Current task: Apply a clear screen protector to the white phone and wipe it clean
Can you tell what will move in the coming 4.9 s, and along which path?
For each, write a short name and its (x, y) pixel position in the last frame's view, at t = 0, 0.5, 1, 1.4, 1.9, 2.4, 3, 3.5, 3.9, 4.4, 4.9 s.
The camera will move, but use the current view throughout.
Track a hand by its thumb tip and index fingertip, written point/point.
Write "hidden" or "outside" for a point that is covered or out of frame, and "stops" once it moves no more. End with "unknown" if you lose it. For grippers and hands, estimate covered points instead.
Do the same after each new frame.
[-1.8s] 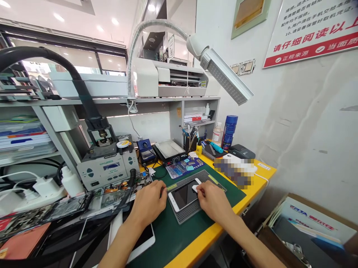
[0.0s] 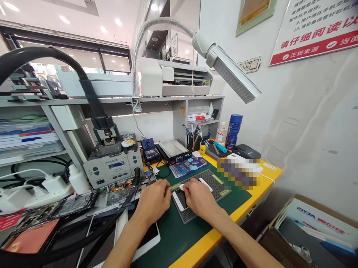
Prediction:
small white cleaning wipe: (182, 187) (176, 202) (209, 172) stops
clear screen protector: hidden hidden hidden hidden hidden (147, 189) (135, 156) (142, 160) (146, 161) (157, 162) (160, 163)
translucent backing film: hidden hidden hidden hidden hidden (147, 189) (135, 156) (142, 161) (147, 162) (157, 163) (160, 164)
left hand: (169, 187)/(170, 190) (168, 187)/(170, 190) (171, 189)/(172, 194) (172, 192)/(173, 194) (173, 194)/(176, 189) (174, 191)/(176, 188) (174, 179)/(173, 177) (137, 159)/(137, 158) (138, 162)/(140, 160) (151, 164)/(154, 164) (155, 166)/(156, 171)
right hand: (188, 188)/(186, 192) (186, 205)/(179, 208) (215, 171)/(211, 173) (194, 166)/(191, 166) (134, 185)/(138, 177) (125, 182)/(129, 181) (159, 152)/(163, 150) (163, 162)/(161, 159) (168, 160)/(163, 158) (165, 163)/(164, 162) (161, 173)/(159, 171)

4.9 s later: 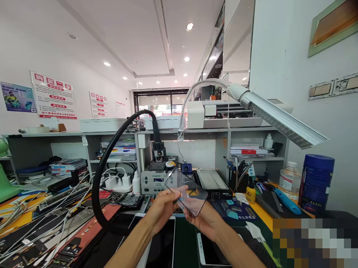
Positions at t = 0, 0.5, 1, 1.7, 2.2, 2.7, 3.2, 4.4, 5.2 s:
clear screen protector: (186, 191) (183, 190) (186, 191) (187, 186) (192, 181) (195, 183) (197, 185) (222, 235) (224, 247)
translucent backing film: (186, 193) (181, 191) (183, 193) (181, 191) (167, 196) (141, 208) hidden hidden hidden
left hand: (180, 192)/(179, 197) (178, 190)/(178, 195) (185, 195)/(181, 204) (181, 190)/(180, 201) (164, 180)/(166, 195) (147, 181)/(144, 202) (143, 183)/(143, 189) (201, 248)/(203, 214) (204, 264)/(205, 224)
right hand: (185, 202)/(185, 199) (190, 198)/(188, 196) (187, 210)/(190, 186) (193, 208)/(193, 184) (199, 203)/(199, 180) (199, 198)/(201, 178) (198, 197)/(200, 178) (247, 256)/(222, 220) outside/(237, 231)

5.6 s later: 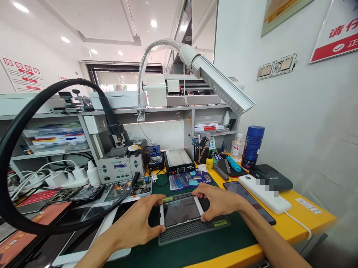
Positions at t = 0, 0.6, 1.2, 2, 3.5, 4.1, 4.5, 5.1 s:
left hand: (162, 227)/(165, 197) (162, 225)/(165, 197) (162, 225)/(165, 199) (162, 227)/(166, 200) (163, 228)/(166, 201) (164, 228)/(165, 204) (161, 229)/(164, 206) (158, 228)/(164, 207)

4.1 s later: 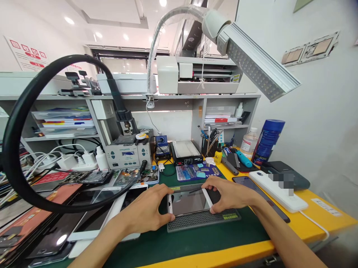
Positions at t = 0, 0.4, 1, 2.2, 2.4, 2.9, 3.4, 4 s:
left hand: (174, 217)/(174, 194) (171, 218)/(173, 196) (167, 217)/(173, 197) (170, 220)/(175, 209) (171, 222)/(178, 212) (172, 223)/(181, 212) (172, 224)/(182, 211) (174, 223)/(184, 211)

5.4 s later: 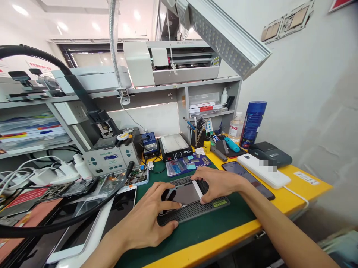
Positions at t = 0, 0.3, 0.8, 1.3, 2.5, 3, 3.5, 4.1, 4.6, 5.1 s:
left hand: (173, 224)/(183, 208) (176, 223)/(185, 207) (179, 223)/(189, 207) (185, 222)/(193, 206) (198, 218)/(201, 203) (200, 217)/(203, 200) (202, 214)/(203, 197) (201, 214)/(200, 191) (200, 214)/(199, 187) (201, 215)/(197, 184)
right hand: (203, 205)/(191, 181) (204, 205)/(191, 179) (194, 169)/(191, 175) (195, 162)/(195, 172) (205, 149)/(203, 165) (203, 151)/(203, 167) stops

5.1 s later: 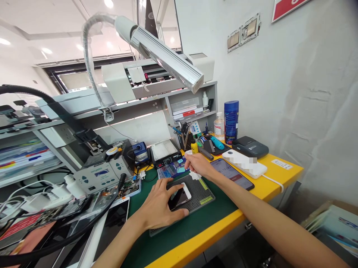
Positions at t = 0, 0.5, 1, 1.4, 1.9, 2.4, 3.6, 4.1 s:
small white cleaning wipe: (194, 174) (194, 174) (194, 174) (193, 174) (192, 174) (192, 174) (184, 173) hidden
left hand: (186, 213)/(184, 185) (186, 211)/(183, 184) (183, 211)/(180, 185) (174, 211)/(173, 186) (162, 221)/(163, 191) (148, 228)/(153, 198) (148, 224)/(153, 199) (148, 223)/(153, 199)
right hand: (185, 154)/(186, 169) (185, 154)/(186, 169) (186, 154)/(187, 169) (185, 155)/(187, 169) (185, 156)/(187, 170) (183, 157)/(186, 171) (179, 165)/(185, 177) (178, 166)/(184, 178)

